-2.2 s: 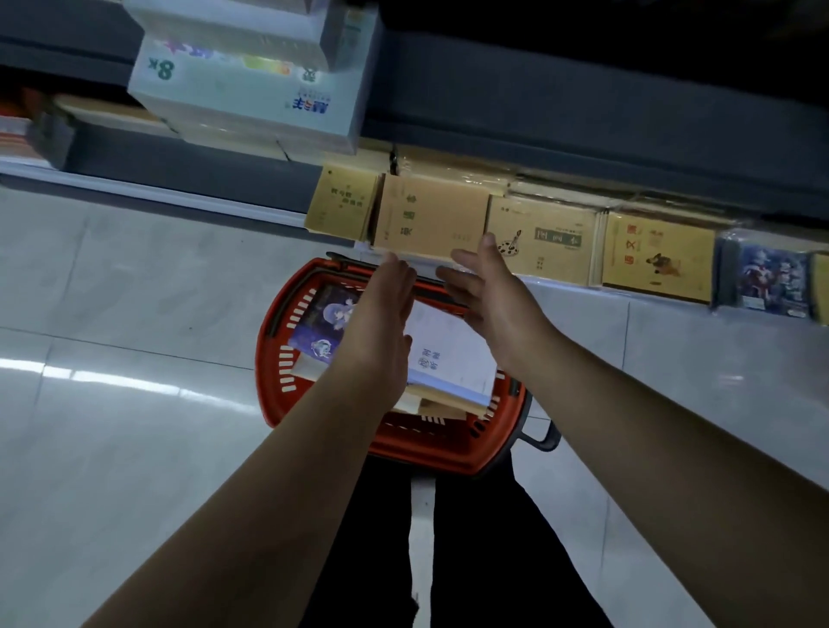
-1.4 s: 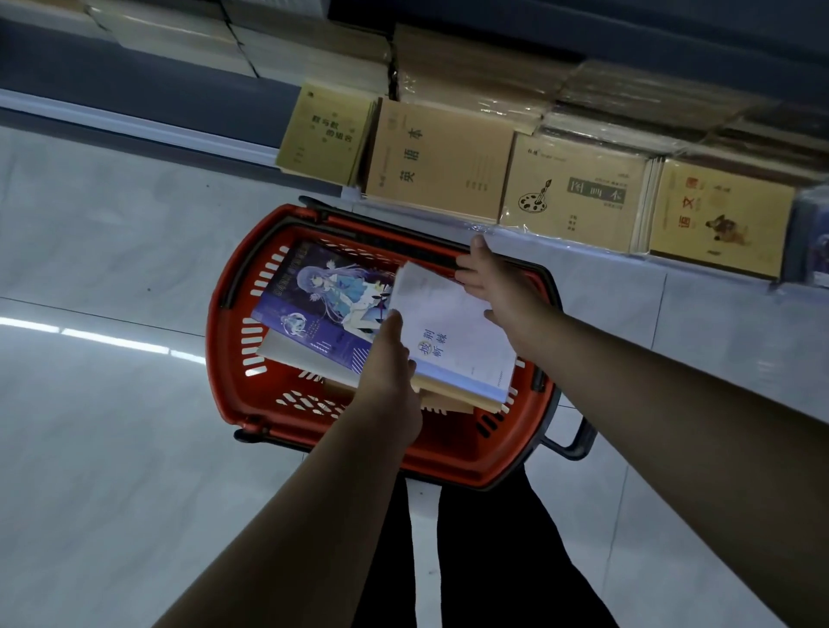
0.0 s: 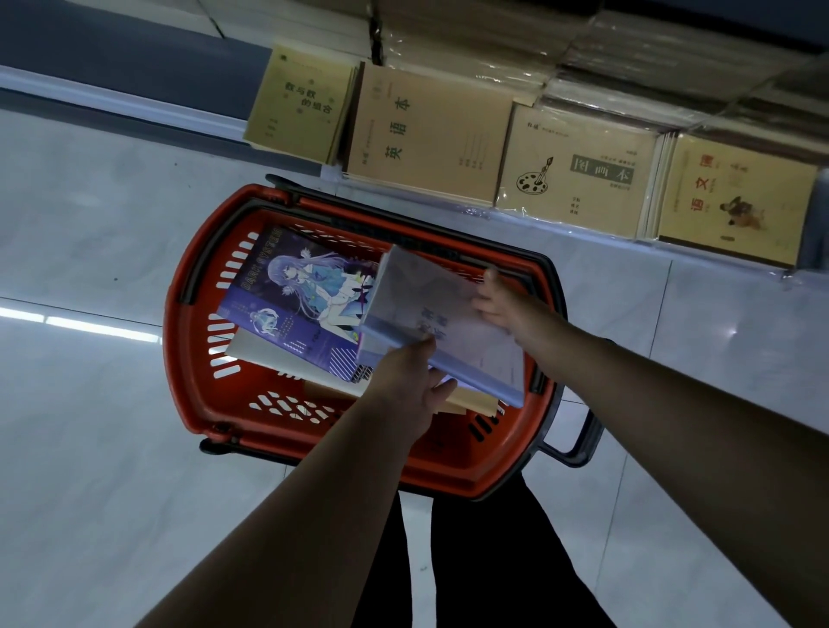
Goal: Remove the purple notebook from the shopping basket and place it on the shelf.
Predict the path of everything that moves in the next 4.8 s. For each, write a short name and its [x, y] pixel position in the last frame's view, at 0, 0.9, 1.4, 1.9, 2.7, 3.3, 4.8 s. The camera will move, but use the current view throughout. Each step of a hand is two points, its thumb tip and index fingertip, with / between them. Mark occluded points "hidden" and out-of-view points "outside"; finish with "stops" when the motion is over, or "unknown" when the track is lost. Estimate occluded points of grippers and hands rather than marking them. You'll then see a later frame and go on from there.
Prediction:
white notebook with blue spine: [444, 325] [401, 258] [399, 223] hidden hidden hidden hidden
left hand: [437, 341]/[442, 344] [317, 211]/[346, 231] [264, 135]/[315, 140] unknown
right hand: [482, 256]/[468, 284] [515, 236]/[494, 224] [540, 269]/[521, 249] [809, 201]/[745, 164] unknown

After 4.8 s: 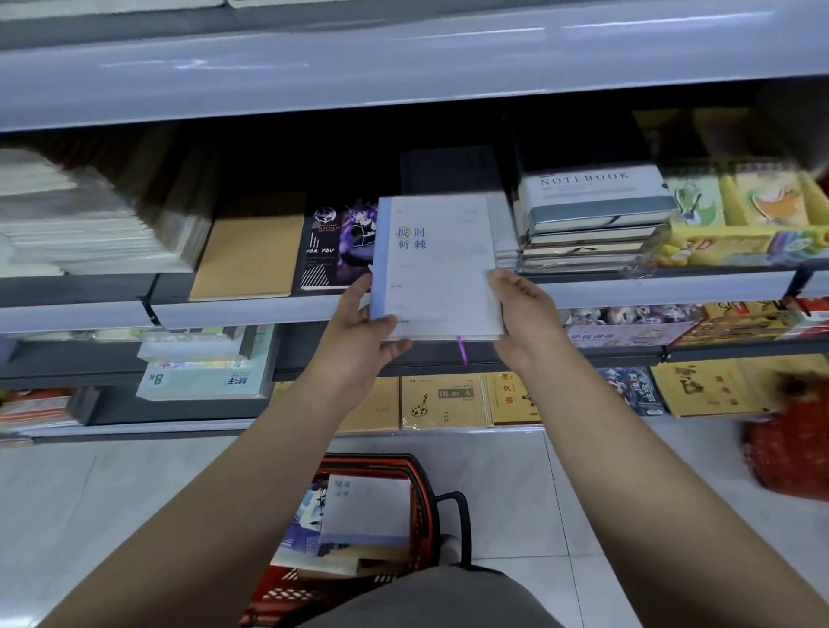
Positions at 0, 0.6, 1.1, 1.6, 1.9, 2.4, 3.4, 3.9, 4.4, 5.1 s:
white notebook with blue spine: [437, 265] [451, 216] [450, 200] [454, 192] [456, 193] [462, 198] [459, 194] stops
left hand: [397, 321]/[381, 275] [431, 280]/[416, 238] [425, 264]/[418, 239] [408, 242]/[412, 237] [412, 230]/[417, 233] [407, 238]/[414, 219] [403, 244]/[402, 225] [403, 259]/[417, 251] [402, 265]/[402, 259] [414, 291]/[427, 293]
right hand: [487, 273]/[479, 273] [481, 265]/[477, 269] [474, 244]/[467, 248] [485, 233]/[472, 253] [482, 240]/[469, 256] [487, 251]/[474, 257] [497, 243]/[482, 248] [470, 269]/[462, 275] [457, 281]/[452, 275] [460, 291]/[459, 283]

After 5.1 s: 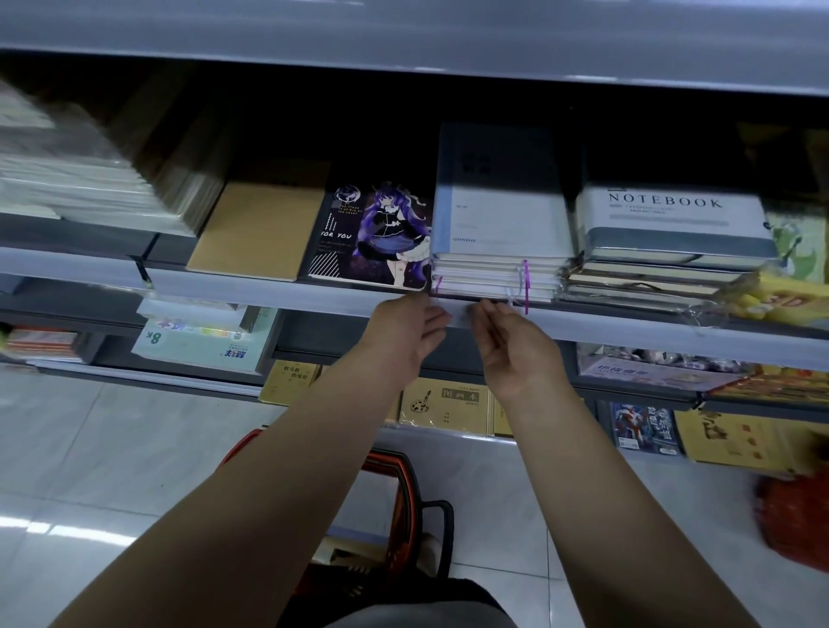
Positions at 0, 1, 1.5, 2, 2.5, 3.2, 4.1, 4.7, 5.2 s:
left hand: [433, 300]/[447, 304] [438, 286]/[455, 287] [443, 286]/[455, 276] [426, 283]/[437, 266] [450, 239]/[450, 249] [467, 226]/[461, 242] [441, 232]/[448, 245] [429, 233]/[442, 230] [380, 324]/[388, 262]
right hand: [486, 308]/[486, 298] [518, 296]/[518, 295] [513, 285]/[516, 281] [521, 286]/[515, 278] [523, 276]/[518, 272] [521, 280]/[517, 277] [538, 263]/[531, 265] [540, 260]/[515, 265] [501, 257]/[465, 256]

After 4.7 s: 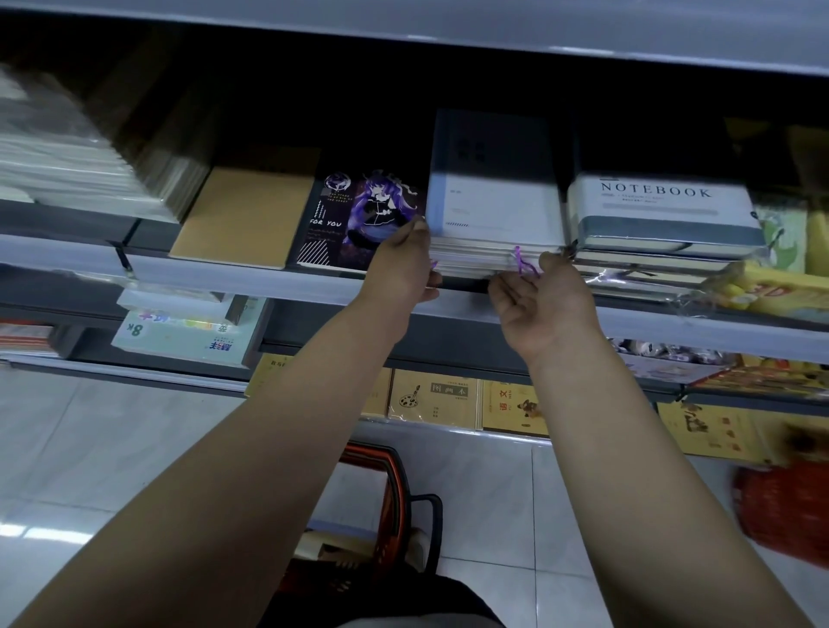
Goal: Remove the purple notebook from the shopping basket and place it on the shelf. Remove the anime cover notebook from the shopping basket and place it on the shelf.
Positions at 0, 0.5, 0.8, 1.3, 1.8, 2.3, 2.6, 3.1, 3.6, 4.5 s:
white notebook with purple spine: [351, 500] [351, 500] [351, 500] [351, 500] [351, 500] [351, 500] [351, 500] [344, 497] [345, 504] [321, 483]
left hand: [420, 221]/[434, 219] [370, 313]/[378, 250] [295, 359]/[319, 298] [235, 466]/[275, 402] [251, 427]/[279, 431] [274, 465]/[291, 476] [283, 492]/[299, 508] [304, 513]/[314, 516] [312, 516]/[320, 516] [264, 487]/[273, 475]
right hand: [532, 249]/[506, 255] [494, 243]/[456, 244] [410, 286]/[387, 273] [314, 378]/[310, 365] [311, 410]/[302, 410] [310, 427]/[313, 434] [298, 441]/[318, 451] [328, 454]/[343, 453] [332, 464]/[342, 471] [337, 473]/[328, 451]

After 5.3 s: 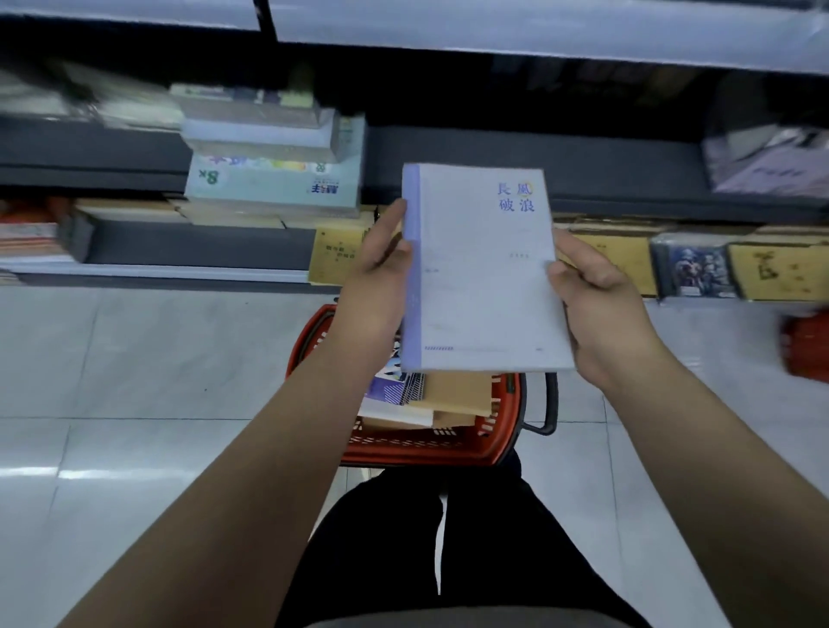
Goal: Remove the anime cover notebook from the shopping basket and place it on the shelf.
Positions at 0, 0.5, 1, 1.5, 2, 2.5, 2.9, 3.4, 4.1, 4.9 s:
white notebook with purple spine: [483, 268] [561, 212] [750, 95] outside outside outside outside outside outside outside
left hand: [404, 246]/[411, 204] [468, 180]/[451, 100] [635, 41]/outside outside outside outside outside outside outside outside
right hand: [548, 269]/[533, 231] [667, 204]/[659, 148] outside outside outside outside outside outside outside outside

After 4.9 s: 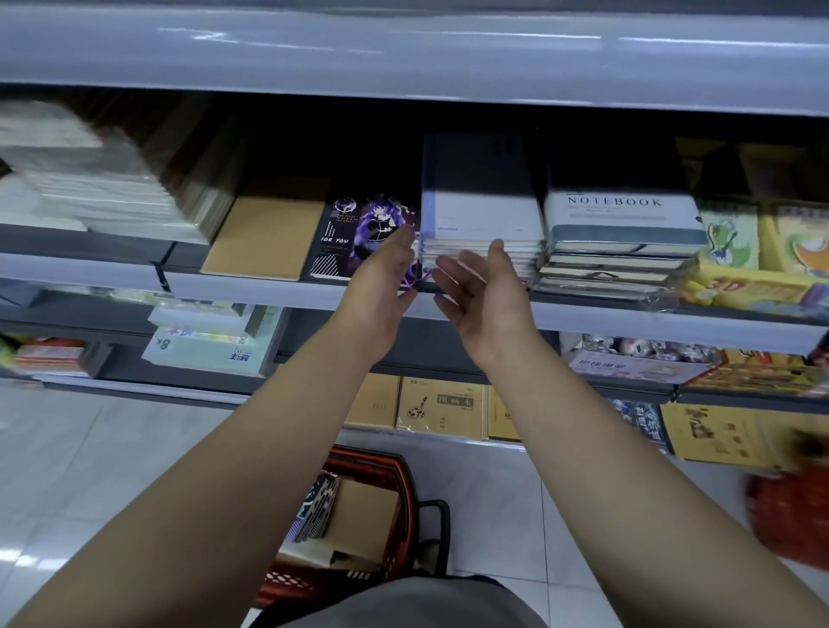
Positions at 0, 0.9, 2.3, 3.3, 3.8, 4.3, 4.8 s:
purple anime cover notebook: [307, 506] [307, 506] [307, 506] [307, 506] [287, 496] [293, 490] [282, 493]
left hand: [410, 250]/[411, 226] [151, 333]/[216, 319] [146, 429]/[184, 426] [222, 466]/[250, 472] [245, 494]/[263, 503] [276, 498]/[283, 498] [256, 510]/[253, 503]
right hand: [490, 242]/[453, 255] [292, 305]/[258, 302] [226, 406]/[209, 413] [256, 442]/[264, 454] [283, 482]/[299, 470] [308, 502]/[308, 462] [292, 503]/[311, 464]

